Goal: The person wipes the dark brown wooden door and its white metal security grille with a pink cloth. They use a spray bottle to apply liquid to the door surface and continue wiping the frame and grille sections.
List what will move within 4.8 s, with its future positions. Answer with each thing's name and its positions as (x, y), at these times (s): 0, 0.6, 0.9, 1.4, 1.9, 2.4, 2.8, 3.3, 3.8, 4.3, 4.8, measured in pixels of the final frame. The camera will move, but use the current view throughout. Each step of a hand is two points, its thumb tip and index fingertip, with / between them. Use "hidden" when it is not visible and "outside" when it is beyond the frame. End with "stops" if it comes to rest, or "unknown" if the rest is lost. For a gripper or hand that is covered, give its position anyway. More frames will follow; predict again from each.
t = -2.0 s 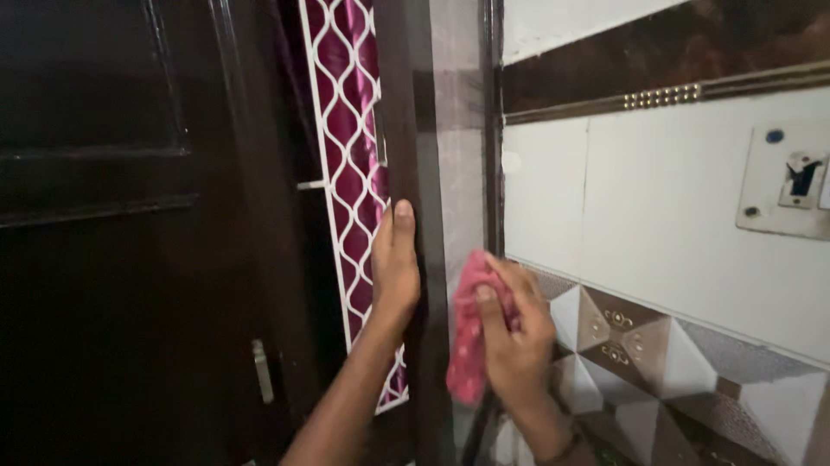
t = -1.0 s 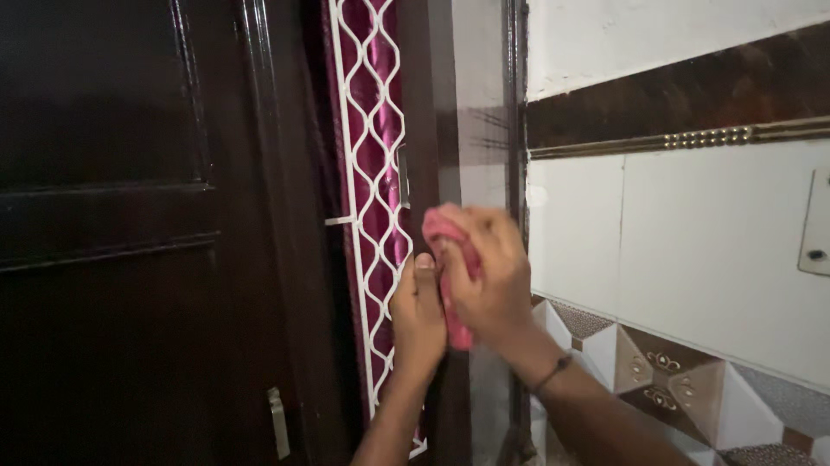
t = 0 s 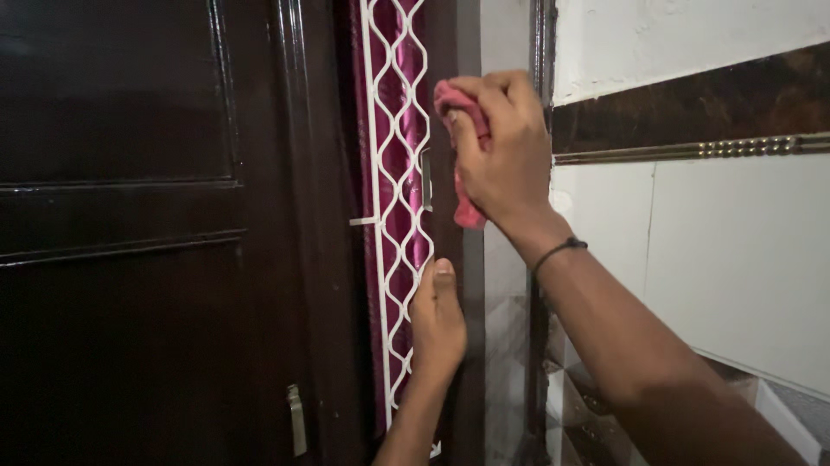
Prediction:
pink cloth: (463, 142) (507, 297) (619, 264) outside outside outside outside (524, 183) (498, 104) (463, 180) (474, 191)
wood-framed frosted glass window shutter: (490, 265) (509, 216) (558, 188) (635, 238) (634, 249) (633, 245) (731, 172) stops
left hand: (442, 263)/(452, 287) (467, 276)/(485, 260) (565, 287)/(549, 252) (772, 303)/(697, 260) (799, 309)/(737, 255) (812, 313)/(755, 252) (676, 311)/(642, 265) (417, 157)/(357, 115) (429, 154)/(383, 139) (406, 277)/(370, 246) (421, 234)/(359, 174)
right hand: (456, 117)/(454, 87) (503, 287)/(505, 254) (616, 247)/(631, 217) (730, 210)/outside (771, 224)/outside (795, 230)/outside (826, 284)/outside (508, 185)/(533, 140) (491, 111)/(515, 64) (454, 184)/(477, 154) (462, 188)/(484, 157)

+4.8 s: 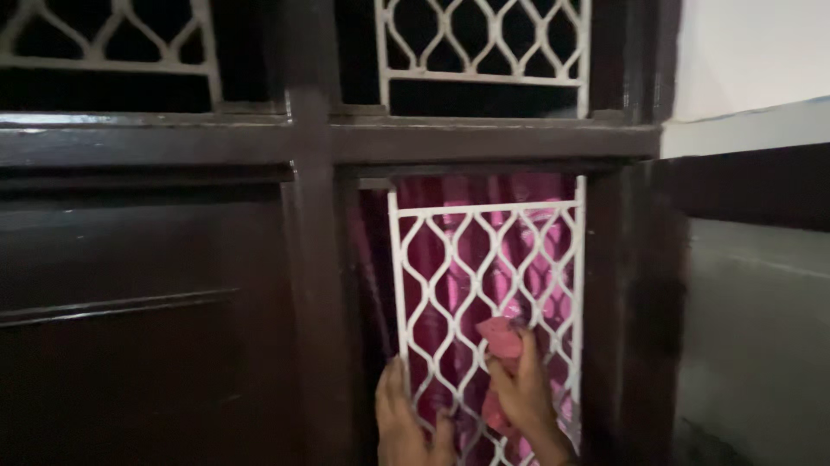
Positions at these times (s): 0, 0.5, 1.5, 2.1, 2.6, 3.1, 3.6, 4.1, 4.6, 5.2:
pink cloth: (501, 356) (411, 331) (355, 261) (455, 195) (384, 186) (553, 204) (422, 228) (464, 222) (472, 241) (408, 265)
left hand: (441, 413)/(393, 360) (336, 311)/(273, 262) (321, 318)/(294, 273) (353, 283)/(314, 221) (370, 261)/(331, 193) (372, 257)/(336, 196) (365, 263)/(337, 199) (365, 268)/(335, 206) (355, 267)/(331, 208) (370, 267)/(327, 211)
right hand: (489, 354)/(514, 320) (402, 332)/(433, 296) (349, 247)/(357, 213) (471, 196)/(458, 178) (393, 202)/(371, 183) (557, 218)/(551, 196) (415, 262)/(395, 242) (472, 248)/(449, 228) (478, 251)/(464, 236) (404, 303)/(391, 282)

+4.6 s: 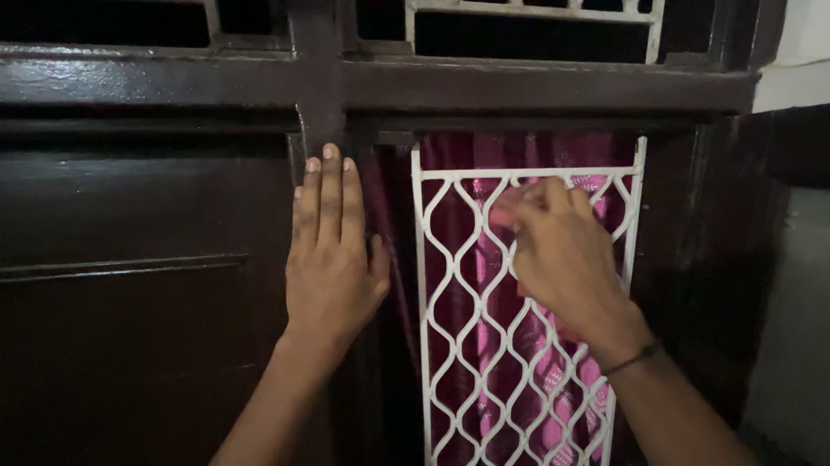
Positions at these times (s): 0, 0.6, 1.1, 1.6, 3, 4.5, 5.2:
pink cloth: (511, 211) (434, 237) (425, 205) (413, 178) (449, 177) (443, 161) (450, 286)
left hand: (371, 237)/(343, 164) (389, 237)/(338, 167) (386, 237)/(340, 167) (384, 236)/(342, 167) (383, 239)/(346, 168) (382, 241)/(344, 169) (416, 284)/(366, 217)
right hand: (519, 223)/(501, 205) (428, 281)/(413, 256) (433, 230)/(415, 197) (442, 188)/(418, 165) (441, 215)/(413, 193) (440, 199)/(412, 178) (424, 338)/(422, 327)

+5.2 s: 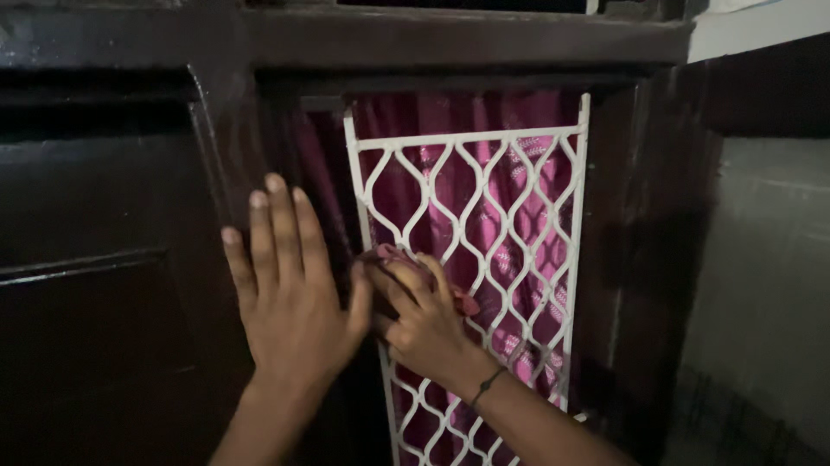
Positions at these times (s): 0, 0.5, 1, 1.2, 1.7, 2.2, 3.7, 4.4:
pink cloth: (399, 263) (480, 207) (591, 129) (578, 187) (578, 107) (578, 189) (335, 5) (491, 32)
left hand: (357, 266)/(291, 196) (418, 245)/(369, 176) (455, 185)/(430, 122) (454, 186)/(432, 125) (443, 189)/(428, 124) (429, 188)/(419, 123) (236, 99)/(111, 15) (233, 115)/(121, 10)
right hand: (376, 321)/(372, 309) (487, 245)/(472, 232) (581, 157)/(577, 138) (561, 224)/(553, 192) (593, 136)/(586, 95) (575, 205)/(582, 177) (320, 26)/(344, 26) (462, 45)/(481, 10)

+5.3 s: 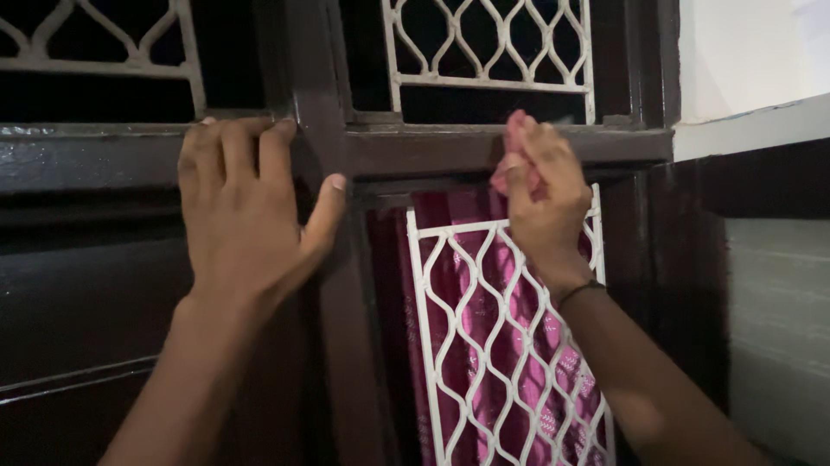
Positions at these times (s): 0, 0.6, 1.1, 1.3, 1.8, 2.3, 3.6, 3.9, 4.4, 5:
pink cloth: (514, 153) (392, 156) (508, 152) (403, 156) (381, 153) (385, 162) (331, 118) (414, 35) outside (298, 244)
left hand: (333, 181)/(280, 127) (335, 177)/(276, 134) (345, 178)/(282, 130) (338, 178)/(279, 128) (313, 155)/(287, 126) (308, 156)/(309, 119) (244, 185)/(168, 110) (246, 191)/(164, 106) (245, 195)/(157, 126) (239, 194)/(157, 120)
right hand: (510, 161)/(517, 128) (398, 169)/(398, 137) (507, 133)/(506, 117) (395, 139)/(394, 127) (383, 137)/(378, 125) (397, 147)/(400, 143) (326, 151)/(303, 87) outside outside (300, 281)/(290, 233)

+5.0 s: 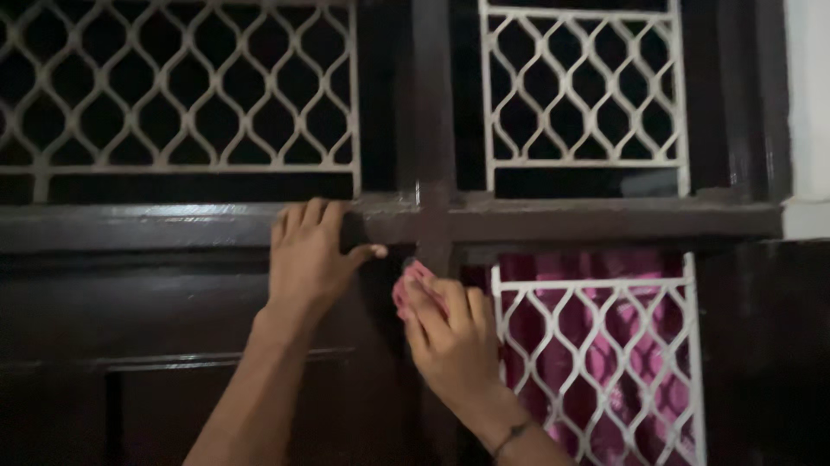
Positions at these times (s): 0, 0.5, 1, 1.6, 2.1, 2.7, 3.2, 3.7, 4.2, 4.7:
pink cloth: (412, 286) (436, 220) (426, 403) (422, 321) (429, 454) outside (428, 394) outside (431, 448) (462, 423)
left hand: (381, 251)/(344, 207) (377, 251)/(343, 209) (381, 251)/(343, 210) (367, 357)/(349, 305) (406, 454)/(398, 398) outside/(403, 412) outside/(402, 413) outside/(399, 419) outside/(399, 425) (431, 434)/(412, 379)
right hand: (411, 309)/(409, 280) (429, 236)/(428, 207) (413, 421)/(409, 406) (416, 337)/(414, 316) (425, 461)/(418, 444) outside (425, 410)/(423, 387) outside (422, 462)/(420, 439) (456, 430)/(478, 393)

